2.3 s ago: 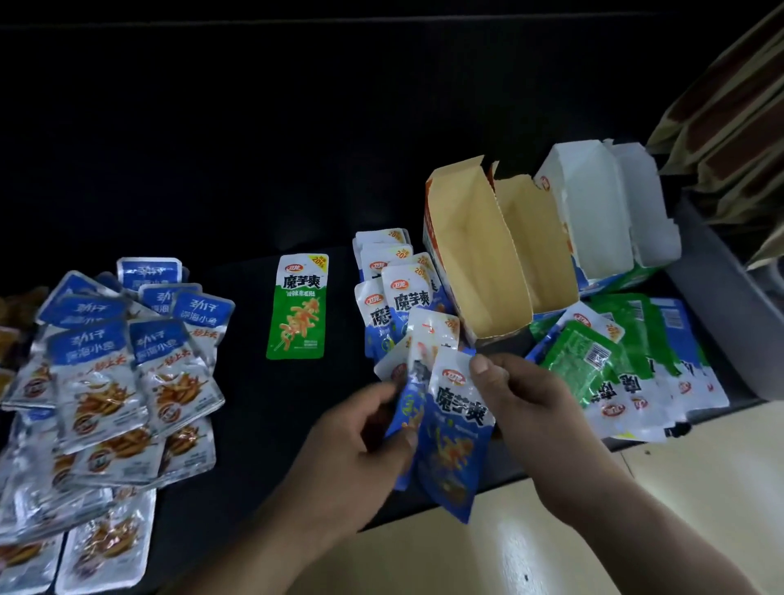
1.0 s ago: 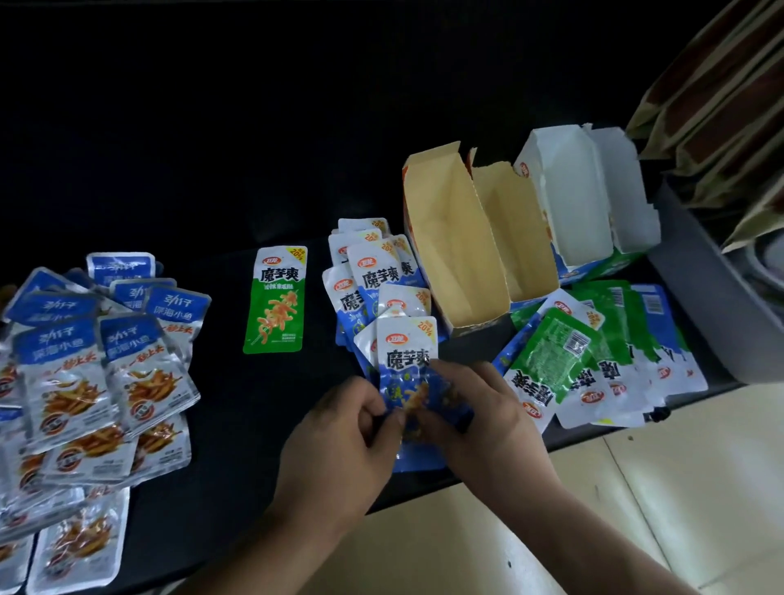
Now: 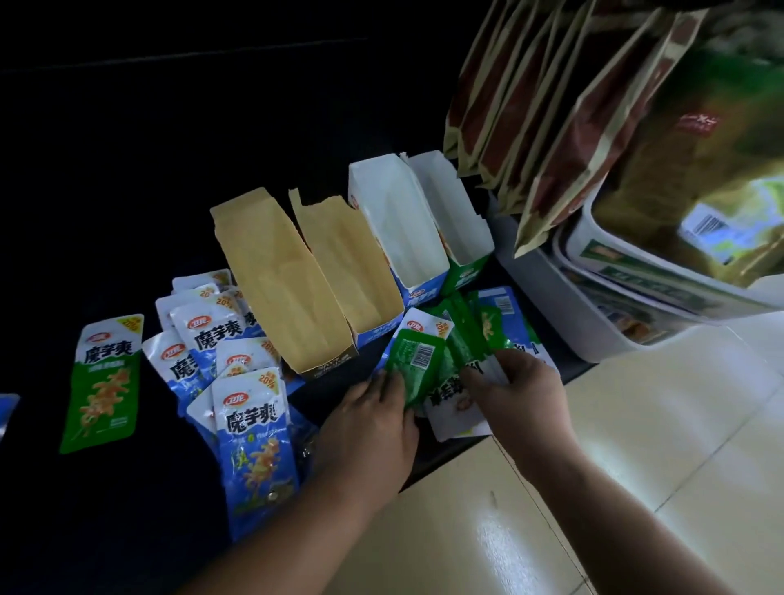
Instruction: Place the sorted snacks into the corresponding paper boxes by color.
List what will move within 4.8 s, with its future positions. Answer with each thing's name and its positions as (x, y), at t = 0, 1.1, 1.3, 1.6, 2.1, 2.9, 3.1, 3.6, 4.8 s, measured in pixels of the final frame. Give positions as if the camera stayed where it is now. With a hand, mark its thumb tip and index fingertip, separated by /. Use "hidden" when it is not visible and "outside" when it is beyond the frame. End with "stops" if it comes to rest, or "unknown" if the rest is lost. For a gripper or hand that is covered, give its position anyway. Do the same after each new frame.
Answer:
bunch of green snack packets: (441, 374) (251, 436) (213, 468) (116, 482) (167, 438) (64, 482) (56, 469) (29, 509) (93, 467)
green snack packet: hidden hidden hidden hidden (8, 460) (91, 395) stops
left hand: (407, 411)/(395, 386) (293, 437)/(298, 419) (236, 475)/(238, 451) (132, 528)/(141, 452) outside (52, 489)/(24, 474) (54, 481)/(23, 463) (45, 528)/(48, 460) (61, 499)/(38, 465)
right hand: (468, 376)/(478, 380) (274, 546)/(281, 486) (250, 465)/(272, 407) (156, 475)/(181, 427) (189, 421)/(180, 387) (111, 474)/(93, 426) (81, 481)/(51, 441) (23, 466)/(21, 398) (118, 457)/(122, 428)

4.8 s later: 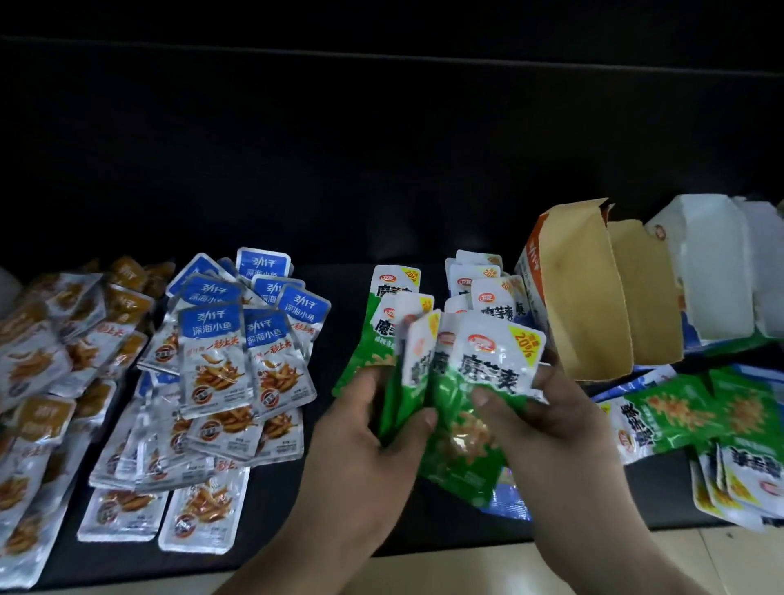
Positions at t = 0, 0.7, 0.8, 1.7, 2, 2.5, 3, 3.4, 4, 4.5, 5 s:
bunch of green snack packets: (466, 399) (450, 415) (455, 404) (378, 369) (395, 377) (400, 392) (390, 394) stops
green snack packet: (662, 418) (662, 418) (662, 418) (662, 418) (662, 418) (662, 418) (662, 418) (662, 418) (656, 431) (669, 444) (655, 448)
stack of green snack packets: (744, 448) (744, 448) (744, 448) (744, 448) (744, 448) (744, 448) (744, 448) (744, 448) (733, 456) (746, 473) (770, 495)
left hand: (427, 411)/(422, 378) (423, 409)/(427, 380) (413, 403)/(426, 378) (391, 385)/(386, 363) (404, 388)/(377, 372) (391, 432)/(385, 371) (464, 428)/(462, 396) (670, 471)/(659, 449) (645, 486)/(634, 422) (683, 505)/(658, 437) (646, 478)/(668, 442)
right hand: (480, 398)/(489, 376) (466, 411)/(461, 380) (486, 403)/(487, 374) (424, 368)/(423, 350) (479, 403)/(455, 392) (476, 419)/(461, 409) (510, 424)/(509, 435) (713, 463)/(707, 472) (721, 496)/(748, 457) (714, 496)/(757, 481) (782, 533)/outside

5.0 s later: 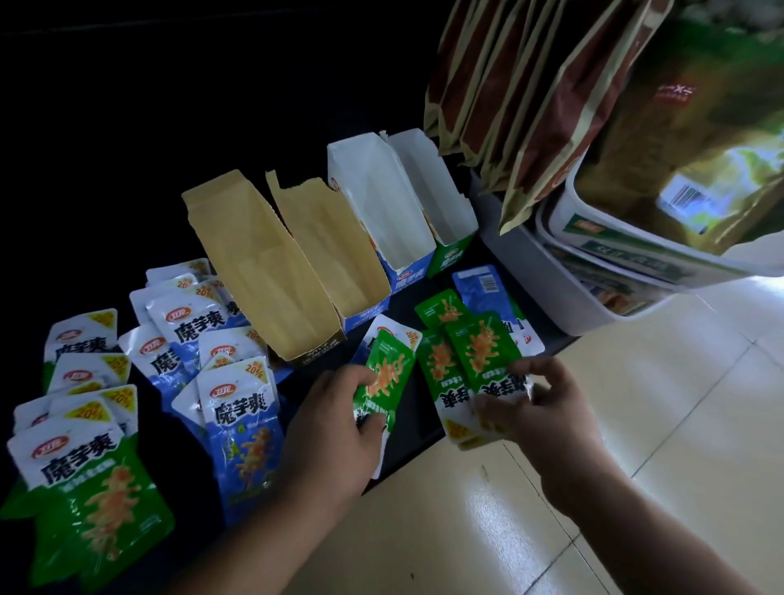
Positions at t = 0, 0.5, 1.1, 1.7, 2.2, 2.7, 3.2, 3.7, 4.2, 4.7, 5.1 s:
green snack packet: (381, 386) (434, 359) (349, 482) (209, 454) (138, 478) (108, 458) (155, 515) (222, 465) (182, 541) (213, 499) (263, 463)
stack of green snack packets: (478, 378) (509, 390) (409, 486) (273, 446) (237, 453) (257, 429) (254, 428) (166, 455) (130, 479) (152, 477) (182, 468)
left hand: (381, 418)/(380, 379) (425, 378)/(417, 360) (339, 498)/(340, 427) (196, 458)/(197, 420) (115, 488)/(128, 457) (67, 512)/(68, 430) (132, 478)/(133, 422) (102, 481)/(142, 521) (134, 494)/(85, 453) (139, 507)/(113, 462) (108, 491)/(93, 447)
right hand: (480, 409)/(508, 378) (520, 399)/(507, 327) (389, 430)/(378, 360) (218, 456)/(203, 416) (178, 525)/(190, 430) (229, 463)/(215, 373) (238, 468)/(206, 377) (214, 460)/(217, 383) (125, 556)/(161, 462) (183, 509)/(178, 445) (237, 463)/(249, 432)

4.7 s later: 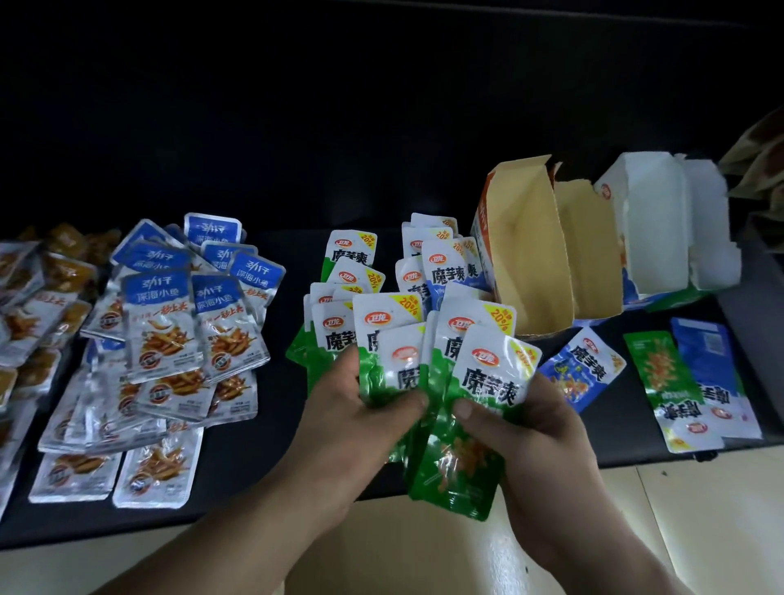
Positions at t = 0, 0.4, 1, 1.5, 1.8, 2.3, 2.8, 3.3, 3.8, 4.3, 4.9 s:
green snack packet: (475, 421) (508, 412) (347, 396) (350, 420) (349, 410) (313, 424) (316, 412) (315, 401) stops
stack of green snack packets: (414, 380) (432, 384) (348, 358) (348, 356) (356, 350) (346, 365) (342, 347) stops
blue snack packet: (576, 374) (576, 374) (576, 374) (576, 374) (576, 374) (576, 374) (576, 374) (576, 374) (583, 382) (550, 417) (561, 420)
blue snack packet: (713, 375) (713, 375) (713, 375) (713, 375) (713, 375) (713, 375) (713, 375) (713, 375) (720, 363) (602, 401) (614, 408)
pair of green snack packets: (670, 390) (670, 390) (670, 390) (670, 390) (670, 390) (670, 390) (670, 390) (670, 390) (662, 384) (614, 424) (664, 410)
left hand: (423, 399)/(415, 358) (402, 377)/(403, 340) (331, 372)/(330, 353) (332, 405)/(327, 355) (348, 392)/(336, 341) (323, 404)/(321, 377) (329, 396)/(333, 361) (532, 412)/(536, 398) (569, 412)/(577, 358) (566, 420)/(556, 427) (568, 424)/(570, 432)
right hand: (458, 417)/(463, 367) (492, 403)/(507, 383) (348, 375)/(349, 340) (357, 419)/(367, 360) (352, 405)/(382, 327) (362, 414)/(380, 349) (402, 406)/(400, 373) (563, 399)/(561, 408) (661, 392)/(704, 362) (583, 456)/(606, 416) (666, 423)/(676, 436)

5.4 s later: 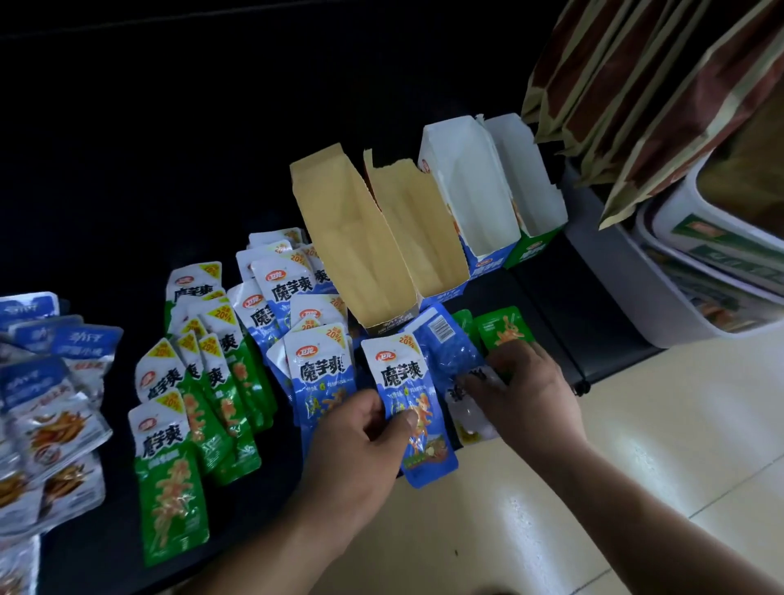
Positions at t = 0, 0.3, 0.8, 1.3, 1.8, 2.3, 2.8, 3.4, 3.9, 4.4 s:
blue snack packet: (410, 409) (392, 411) (341, 425) (326, 393) (281, 350) (324, 312) stops
blue snack packet: (453, 366) (461, 370) (392, 405) (363, 375) (250, 332) (289, 310) stops
pair of green snack packets: (502, 343) (502, 343) (502, 343) (502, 343) (502, 343) (470, 361) (504, 384) (254, 412) (151, 402) (190, 459)
left hand: (409, 409)/(410, 418) (385, 411)/(395, 414) (333, 413)/(346, 411) (310, 402)/(319, 376) (277, 345)/(252, 332) (312, 365)/(311, 347) (417, 405)/(421, 391) (222, 413)/(221, 376) (139, 452)/(138, 410) (171, 462)/(167, 388)
right hand: (461, 373)/(488, 368) (489, 375)/(495, 367) (417, 410)/(410, 419) (359, 387)/(366, 334) (370, 368)/(350, 362) (473, 374)/(497, 351) (500, 373)/(508, 359) (308, 402)/(293, 399) (180, 382)/(193, 374) (183, 458)/(167, 425)

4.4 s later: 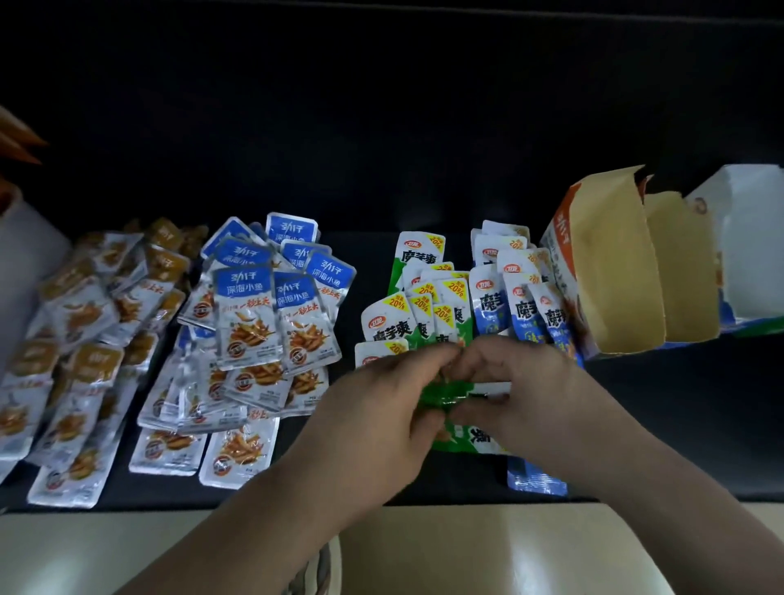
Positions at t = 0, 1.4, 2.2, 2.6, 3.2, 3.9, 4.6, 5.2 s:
bunch of blue snack packets: (537, 460) (537, 460) (537, 460) (547, 435) (532, 429) (533, 439) (524, 400) (535, 359)
blue snack packet: (555, 319) (555, 319) (555, 319) (562, 350) (554, 358) (550, 360) (513, 318) (531, 333)
blue snack packet: (523, 301) (523, 301) (523, 301) (526, 323) (524, 323) (519, 321) (495, 272) (529, 255)
pair of green snack packets: (463, 415) (370, 394) stops
left hand: (443, 411)/(465, 346) (534, 369)/(522, 329) (546, 388)/(494, 346) (548, 395)/(518, 364) (553, 379)/(539, 358) (543, 373)/(535, 344) (504, 321)/(478, 295) (527, 353)/(529, 329)
right hand: (450, 410)/(452, 378) (564, 411)/(561, 376) (601, 425)/(597, 377) (567, 452)/(569, 389) (544, 458)/(552, 385) (574, 429)/(560, 390) (502, 476)/(542, 343) (527, 432)/(551, 358)

